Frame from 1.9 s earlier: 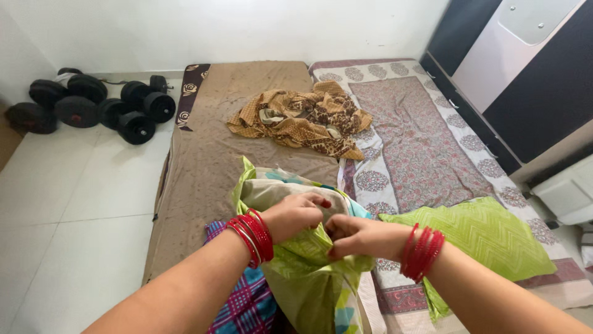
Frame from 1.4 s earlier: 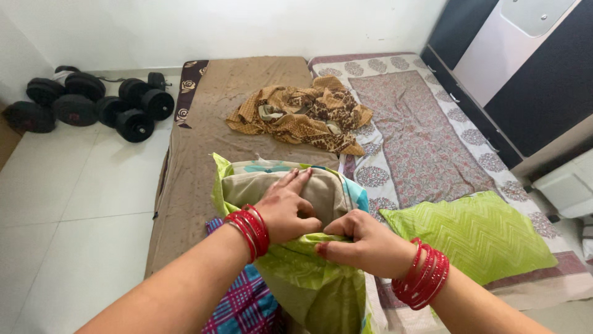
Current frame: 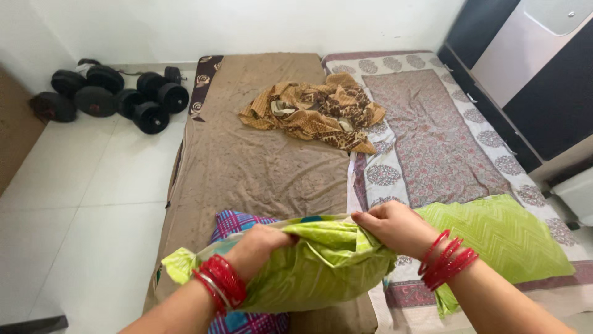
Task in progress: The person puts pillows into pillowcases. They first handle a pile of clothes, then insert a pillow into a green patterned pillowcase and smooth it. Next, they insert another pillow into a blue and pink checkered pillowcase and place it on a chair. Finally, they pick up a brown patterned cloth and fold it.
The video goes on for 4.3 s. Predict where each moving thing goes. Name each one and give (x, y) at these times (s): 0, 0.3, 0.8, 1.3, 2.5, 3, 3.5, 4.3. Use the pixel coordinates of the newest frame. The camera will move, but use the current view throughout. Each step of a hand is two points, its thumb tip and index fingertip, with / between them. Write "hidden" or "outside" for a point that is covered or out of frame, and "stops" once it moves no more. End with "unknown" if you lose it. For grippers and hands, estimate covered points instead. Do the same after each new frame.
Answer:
green zigzag-patterned pillow: (298, 267) (301, 246) (301, 246) (310, 263) (239, 246) (350, 223) (353, 237) (353, 237)
left hand: (298, 249)/(308, 243) (311, 240)/(327, 230) (250, 216)/(245, 230) (261, 211)/(278, 241) (296, 229)/(299, 218) (300, 222)/(288, 209) (353, 271)/(344, 253) (331, 271)/(322, 256)
right hand: (355, 219)/(366, 225) (319, 274)/(311, 208) (343, 242)/(338, 240) (352, 253)/(351, 231) (314, 243)/(318, 200) (408, 230)/(420, 217) (383, 286)/(390, 258) (344, 253)/(352, 235)

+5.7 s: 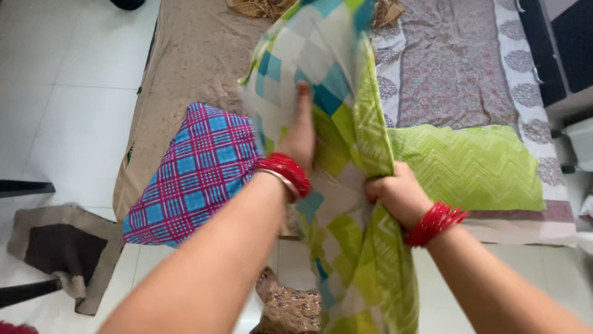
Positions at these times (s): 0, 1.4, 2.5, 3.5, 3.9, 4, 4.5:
green zigzag-patterned pillow: (343, 158) (313, 108) (272, 182) (188, 140) stops
blue and pink checkered pillow: (199, 178) (199, 178) (199, 178) (199, 178) (224, 170) (223, 172) (230, 174)
left hand: (291, 88)/(286, 103) (302, 100)/(294, 83) (233, 176)/(230, 148) (204, 191)/(197, 183) (205, 203)/(202, 199) (205, 204)/(203, 201) (211, 199)/(209, 197)
right hand: (360, 186)/(359, 182) (352, 124)/(341, 120) (346, 144)/(340, 150) (251, 174)/(257, 184) (245, 170)/(265, 184) (244, 167)/(260, 181) (238, 161)/(249, 156)

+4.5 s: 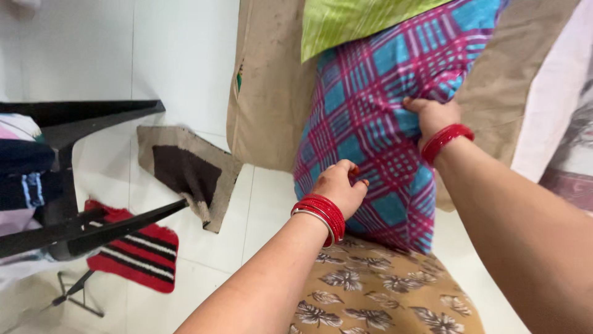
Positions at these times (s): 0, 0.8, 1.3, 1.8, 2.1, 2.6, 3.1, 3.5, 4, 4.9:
right hand: (407, 101)/(423, 90) outside unknown

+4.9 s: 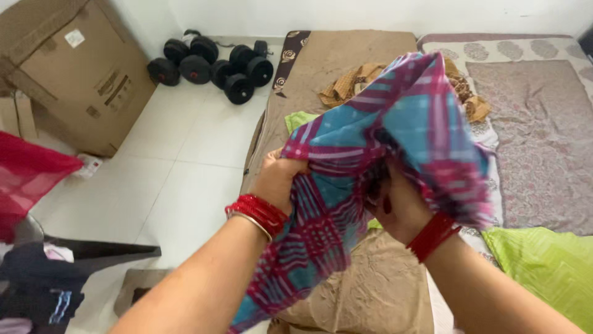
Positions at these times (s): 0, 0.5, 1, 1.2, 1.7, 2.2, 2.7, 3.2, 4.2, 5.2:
blue and pink checkered pillow: (357, 181) (318, 257) (345, 216) (347, 198) (362, 206) (362, 198) (358, 192) (344, 170) (317, 196) (297, 168)
left hand: (305, 189)/(314, 172) (313, 248)/(316, 248) (285, 152)/(256, 102) (263, 135)/(252, 112) (273, 161)/(263, 147) (301, 154)/(286, 117) (270, 125)/(269, 98) (307, 95)/(301, 81) (294, 171)/(276, 124) (207, 124)/(197, 110)
right hand: (389, 170)/(373, 166) (379, 189)/(374, 210) (334, 225)/(323, 204) (348, 203)/(336, 185) (374, 143)/(369, 140) (389, 184)/(406, 169) (393, 169)/(407, 166) (364, 195)/(406, 165) (317, 156)/(310, 153) (444, 125)/(440, 125)

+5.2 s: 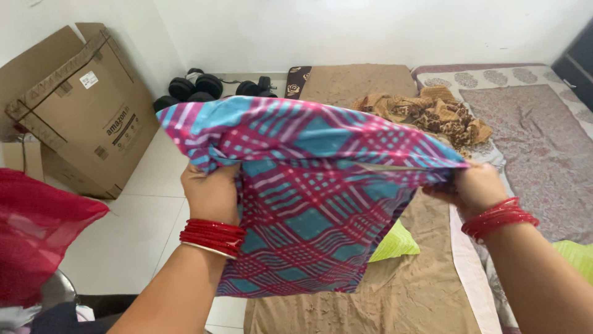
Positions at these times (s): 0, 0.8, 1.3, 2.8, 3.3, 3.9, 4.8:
green zigzag-patterned pillow: (394, 243) (394, 243) (394, 243) (394, 243) (394, 243) (354, 231) (366, 215)
blue and pink checkered pillow: (310, 195) (306, 198) (332, 208) (311, 173) (324, 202) (326, 203) (328, 195)
left hand: (236, 158)/(227, 146) (223, 163)/(216, 146) (302, 187)/(308, 174) (300, 213)/(302, 210) (304, 224)/(303, 223) (304, 221)/(302, 220) (300, 225)/(296, 216)
right hand: (455, 148)/(449, 147) (447, 186)/(440, 184) (397, 250)/(413, 176) (328, 211)/(343, 209) (327, 213)/(333, 240) (334, 214)/(340, 224) (339, 207)/(338, 209)

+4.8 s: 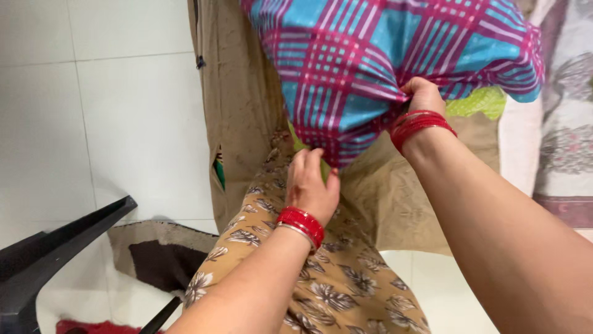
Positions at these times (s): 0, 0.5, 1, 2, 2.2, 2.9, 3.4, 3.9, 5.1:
green zigzag-patterned pillow: (474, 104) outside hidden hidden hidden hidden hidden hidden hidden
blue and pink checkered pillow: (380, 60) (551, 187) outside hidden hidden hidden outside outside hidden
left hand: (337, 165)/(322, 144) (556, 303)/(444, 168) outside unknown
right hand: (405, 87)/(403, 91) outside outside unknown

